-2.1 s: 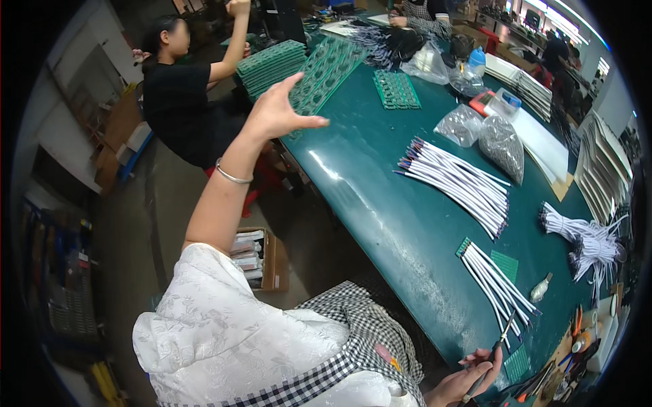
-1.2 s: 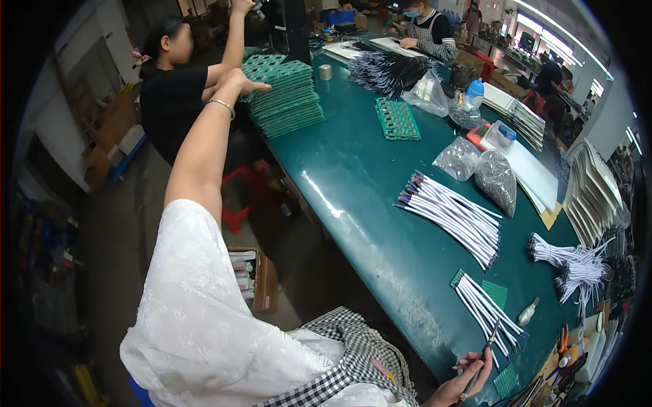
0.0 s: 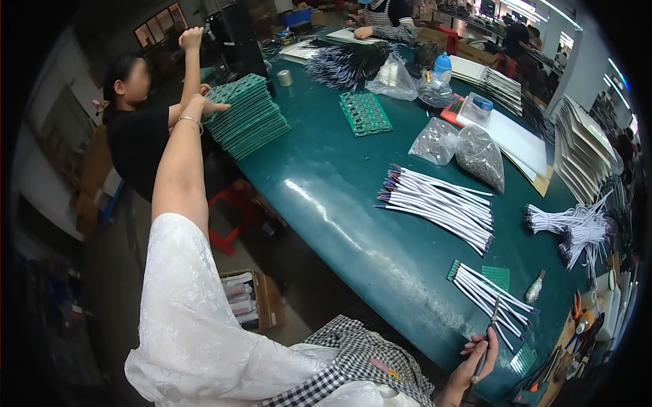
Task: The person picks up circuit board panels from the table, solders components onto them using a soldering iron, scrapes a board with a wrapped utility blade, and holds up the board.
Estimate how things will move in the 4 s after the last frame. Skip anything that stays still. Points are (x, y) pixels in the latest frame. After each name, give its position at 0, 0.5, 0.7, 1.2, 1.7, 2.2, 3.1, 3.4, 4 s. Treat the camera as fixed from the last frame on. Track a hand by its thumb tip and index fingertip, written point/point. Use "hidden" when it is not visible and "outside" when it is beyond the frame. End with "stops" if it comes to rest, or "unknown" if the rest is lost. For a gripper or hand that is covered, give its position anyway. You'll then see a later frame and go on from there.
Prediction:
green circuit board panel: (365, 113) (365, 113) (365, 113) (365, 113) (362, 114) (363, 114) (366, 116) (362, 115) (349, 110)
left hand: (222, 108)/(209, 93) (230, 99)/(205, 90) (278, 81)/(270, 77) (360, 113)/(342, 116) (352, 113)/(344, 114) (359, 116)/(344, 115) (362, 119)/(345, 114) (362, 115)/(344, 113) (349, 116)/(340, 116)
right hand: (486, 340)/(492, 328) (484, 342)/(490, 329) (486, 344)/(491, 331) (476, 353)/(482, 342) (476, 354)/(481, 344) unknown

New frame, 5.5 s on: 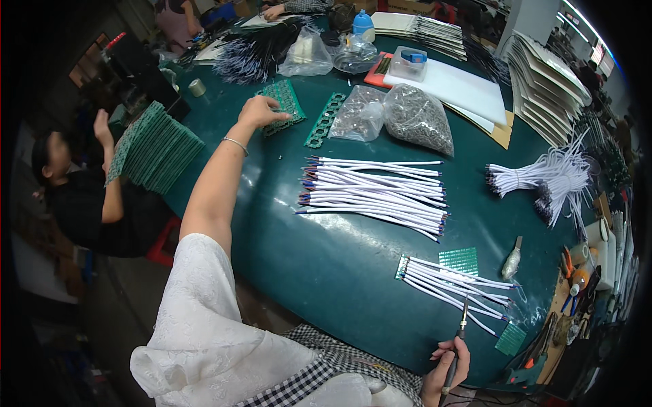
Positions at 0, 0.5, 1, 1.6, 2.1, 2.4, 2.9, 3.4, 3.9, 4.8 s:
soldering iron: (458, 342) (460, 342) (460, 344) (458, 344) (458, 344) (460, 344) (460, 342) (465, 324) (376, 308) (392, 304)
green circuit board panel: (281, 106) (285, 106) (288, 106) (282, 103) (285, 105) (282, 109) (278, 100) (321, 224) (336, 263) (343, 262)
left hand: (289, 119)/(277, 106) (283, 112)/(265, 115) (289, 99)/(267, 103) (297, 102)/(262, 101) (295, 101)/(266, 101) (276, 108)/(252, 114) (266, 92)/(265, 98) (304, 212)/(310, 205) (324, 265)/(313, 233) (322, 281)/(322, 259)
right hand: (450, 350)/(458, 335) (452, 349)/(459, 335) (451, 350)/(460, 334) (448, 353)/(457, 338) (447, 355)/(458, 339) (447, 356)/(459, 340) (451, 351)/(458, 337) (427, 334)/(442, 330) (356, 328)/(364, 315) (354, 319)/(370, 307)

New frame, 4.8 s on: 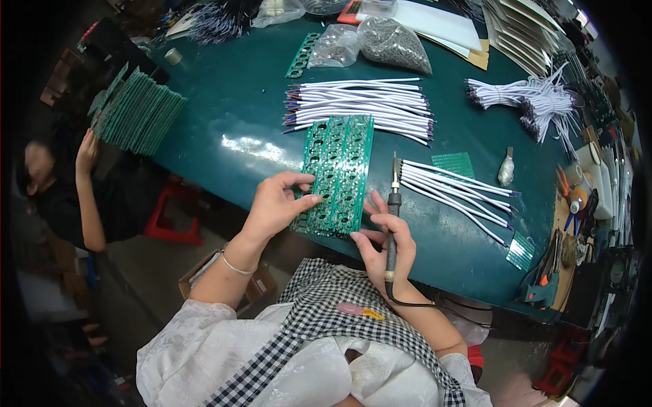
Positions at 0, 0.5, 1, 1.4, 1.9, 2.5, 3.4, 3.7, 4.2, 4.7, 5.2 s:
soldering iron: (393, 212) (420, 219) (467, 262) (483, 257) (507, 258) (511, 273) (498, 259) (488, 269) (493, 280) (489, 273) (493, 274)
green circuit board panel: (336, 175) (335, 155) (387, 174) (425, 213) (480, 217) (483, 231) (463, 214) (451, 226) (430, 288) stops
smaller green circuit board panel: hidden hidden hidden hidden (434, 215) (331, 87) (283, 65) stops
left hand: (317, 201)/(314, 180) (342, 190)/(344, 164) (400, 242)/(407, 180) (426, 278)/(435, 213) (433, 254)/(433, 209) (318, 108)/(323, 93) (307, 110)/(309, 95) (426, 264)/(431, 264) (408, 273)/(413, 282) (386, 266)/(393, 258) (391, 263)/(408, 260)
right hand: (356, 234)/(371, 215) (363, 246)/(391, 239) (406, 272)/(439, 276) (413, 298)/(472, 254) (455, 300)/(501, 257) (453, 302)/(502, 275) (433, 270)/(480, 256) (423, 290)/(467, 271) (455, 290)/(474, 286) (447, 288)/(468, 281) (450, 290)/(473, 281)

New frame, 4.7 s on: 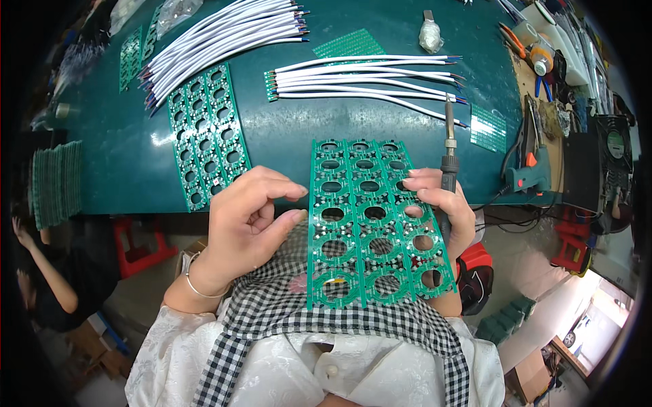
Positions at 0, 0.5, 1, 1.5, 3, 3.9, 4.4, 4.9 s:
soldering iron: (449, 171) (456, 170) (457, 170) (457, 169) (459, 171) stops
left hand: (299, 209)/(300, 196) (305, 202)/(318, 193) stops
right hand: (397, 207)/(421, 191) (401, 209)/(429, 189) (400, 211)/(429, 188) (400, 210)/(428, 188) (399, 210)/(435, 188) (403, 207)/(438, 185) stops

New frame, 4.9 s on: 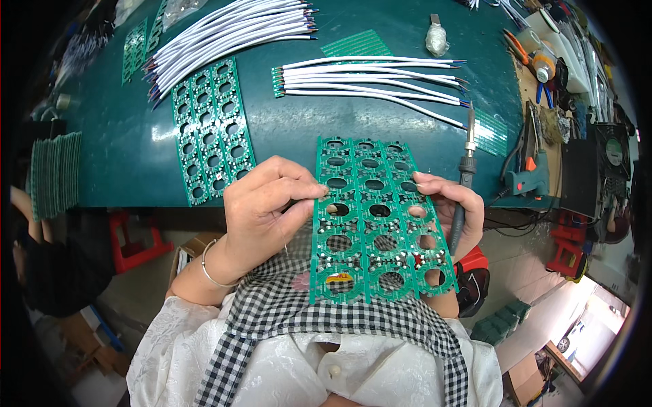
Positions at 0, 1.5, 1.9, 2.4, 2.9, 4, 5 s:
green circuit board panel: (378, 214) (374, 213) (375, 213) (376, 213) (381, 210) (392, 221) (394, 221)
left hand: (311, 198)/(321, 188) (310, 228)/(333, 226) (310, 227)/(336, 228) (305, 222)/(336, 224) (311, 221)/(340, 223) (348, 272)/(349, 253) (359, 267)/(352, 261)
right hand: (408, 210)/(445, 184) (408, 201)/(435, 183) (410, 199)/(433, 181) (409, 198)/(433, 181) (415, 200)/(440, 180) (430, 199)/(440, 177) (427, 215)/(431, 178)

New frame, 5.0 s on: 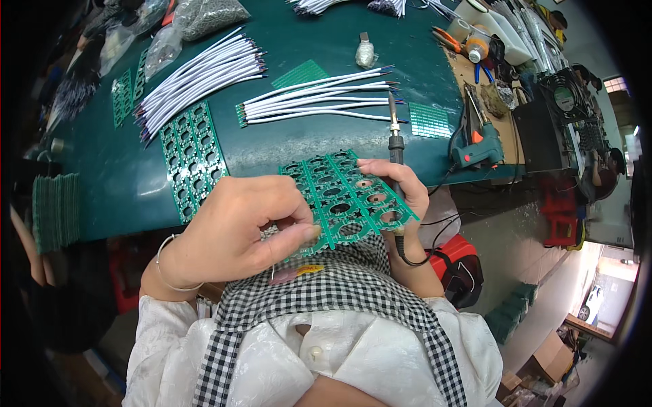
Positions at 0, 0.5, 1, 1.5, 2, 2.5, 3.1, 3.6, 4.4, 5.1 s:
soldering iron: (396, 153) (397, 154) (399, 160) (399, 162) (411, 147) (432, 151) (397, 161) (398, 152) (355, 142) (352, 142)
green circuit board panel: (338, 200) (339, 205) (337, 208) (336, 210) (378, 235) (330, 215) (305, 199) (304, 210) stops
left hand: (309, 234)/(302, 230) (308, 240)/(304, 236) (312, 254)/(309, 249) (316, 259)/(307, 254) (279, 145)/(288, 142) (256, 197)/(256, 203) (259, 223)/(267, 234) (250, 225)/(256, 213) (253, 221)/(251, 210) (246, 208)/(252, 190)
right hand: (372, 195)/(372, 166) (379, 211)/(374, 169) (368, 197)/(373, 181) (365, 198)/(371, 184) (410, 204)/(397, 180) (406, 161)/(420, 131) (357, 202)/(365, 194) (354, 210)/(366, 197) (327, 189)/(339, 166) (331, 187)/(338, 165)

